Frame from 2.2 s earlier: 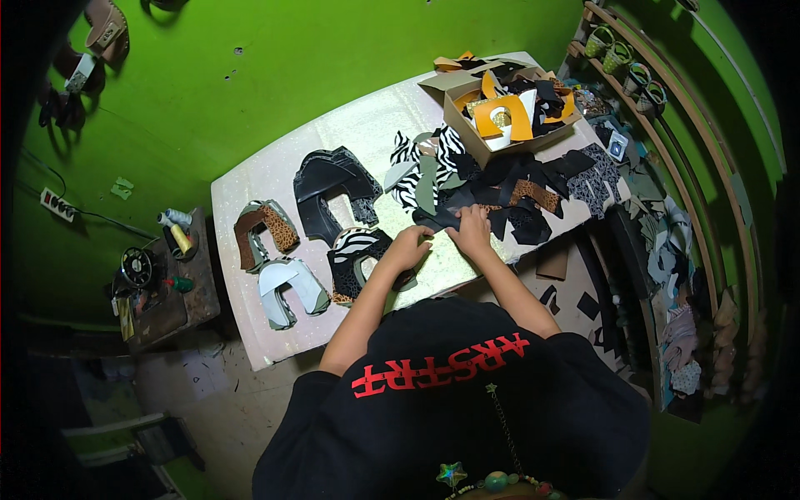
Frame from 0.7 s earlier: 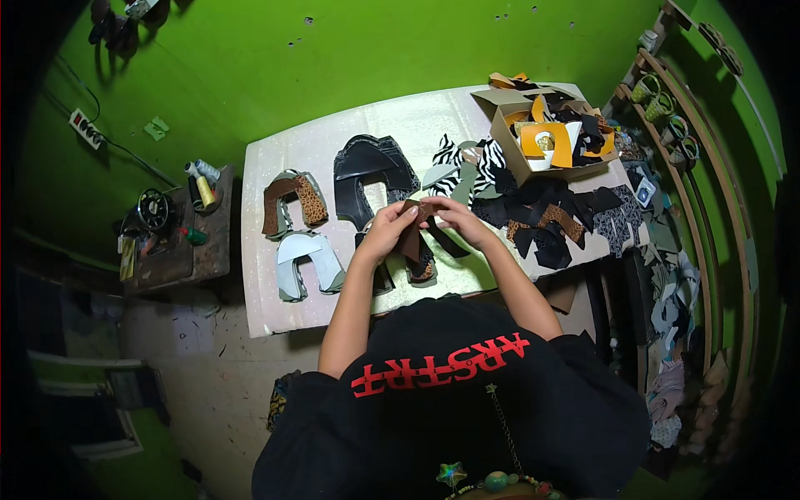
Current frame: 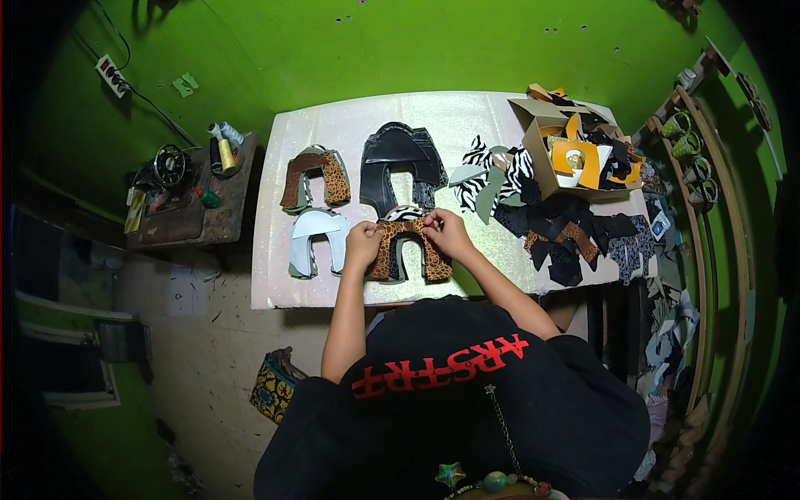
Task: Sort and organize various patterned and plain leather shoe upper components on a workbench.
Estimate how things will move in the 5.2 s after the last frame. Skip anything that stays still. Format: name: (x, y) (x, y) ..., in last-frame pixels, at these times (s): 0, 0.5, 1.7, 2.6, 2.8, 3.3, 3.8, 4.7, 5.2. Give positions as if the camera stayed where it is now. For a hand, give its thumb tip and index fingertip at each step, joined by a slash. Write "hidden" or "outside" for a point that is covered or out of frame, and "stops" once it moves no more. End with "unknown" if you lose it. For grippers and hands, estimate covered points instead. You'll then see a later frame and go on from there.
brown and leopard-print shoe upper: (405, 234) (405, 234) (433, 239) stops
zebra-print leather piece: hidden hidden hidden hidden hidden (502, 127) (466, 178) (445, 177) (458, 186)
tan half-moon leather piece: (500, 160) (500, 160) (499, 158) (502, 160) (502, 153) (502, 134) (456, 186) (453, 197) (492, 188)
left hand: (382, 232)/(379, 231) (381, 232)/(375, 232) (435, 218)/(437, 214) (441, 218)/(442, 215) (444, 216)/(443, 212) (446, 206)/(445, 201) (439, 173)/(443, 173) (427, 182)/(438, 175) (440, 189)/(441, 186)
right hand: (426, 233)/(430, 227) (427, 231)/(433, 224) (492, 174)/(496, 166) (511, 157)/(512, 157) (514, 150)/(516, 150) (513, 127)/(514, 126) (465, 174)/(462, 171) (459, 203)/(460, 196) (497, 183)/(500, 181)

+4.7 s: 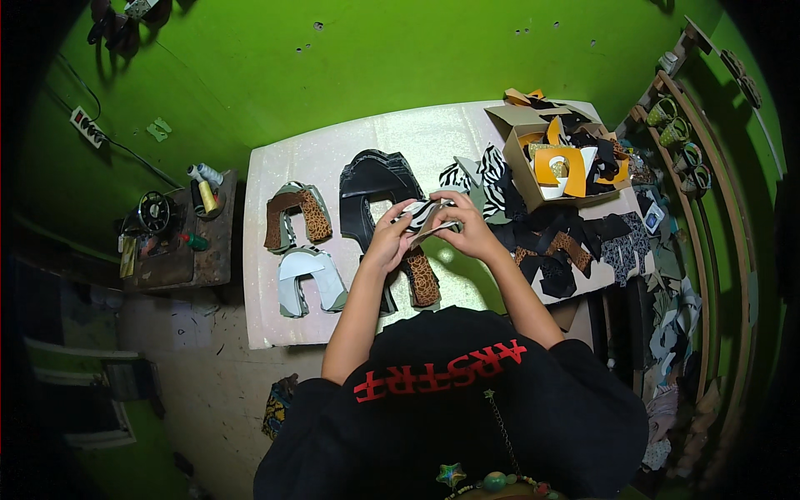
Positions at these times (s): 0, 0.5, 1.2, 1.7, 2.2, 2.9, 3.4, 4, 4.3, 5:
zebra-print leather piece: (418, 215) (436, 216) (451, 204) stops
tan half-moon leather piece: (431, 226) (472, 212) (459, 221) (442, 199) (432, 205) (428, 223) (424, 230) (415, 216) (400, 209) (399, 187)
tan leather piece with white backing: hidden hidden hidden (444, 218) (433, 224) (437, 248) (445, 251) (440, 247) (441, 242) (429, 234)
left hand: (405, 213)/(416, 203) (420, 216)/(421, 212) (464, 204)/(468, 218) (425, 202)/(428, 212) (412, 204)/(419, 211) (417, 210)/(432, 214) (435, 224)/(432, 221) (422, 207)/(422, 208) (400, 194)/(401, 195) (406, 210)/(372, 179)
right hand: (439, 232)/(439, 225) (477, 206)/(480, 202) (477, 216)/(474, 209) (459, 228)/(453, 219) (450, 233)/(440, 227) (451, 253)/(442, 249) (459, 244)/(448, 236) (462, 248)/(454, 243) (465, 247)/(459, 244) (449, 234)/(445, 234)

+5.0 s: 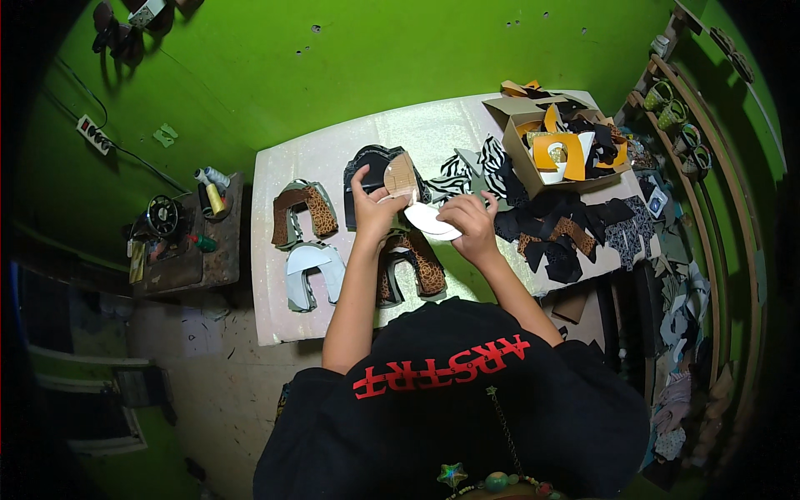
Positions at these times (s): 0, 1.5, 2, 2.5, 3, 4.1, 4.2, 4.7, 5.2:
tan half-moon leather piece: (400, 177) (399, 187) (396, 235) (395, 238) (398, 234) (413, 234) (413, 234) hidden hidden
tan leather piece with white backing: (431, 221) (455, 181) (459, 183) (459, 183) (459, 183) (421, 188) (422, 188) (434, 190) (425, 213)
left hand: (408, 199)/(374, 171) (390, 208)/(383, 188) (380, 252)/(372, 237) (378, 250)/(367, 245) (380, 245)/(372, 242) (416, 205)/(424, 207) (418, 210)/(426, 210) (418, 212)/(417, 201) (419, 212)/(420, 205)
right hand: (450, 221)/(446, 219) (453, 186)/(469, 168) (412, 237)/(416, 226) (412, 240)/(417, 226) (435, 218)/(447, 207) (432, 215)/(433, 212) (431, 215)/(431, 211) (425, 215)/(422, 212) (429, 210)/(425, 212)

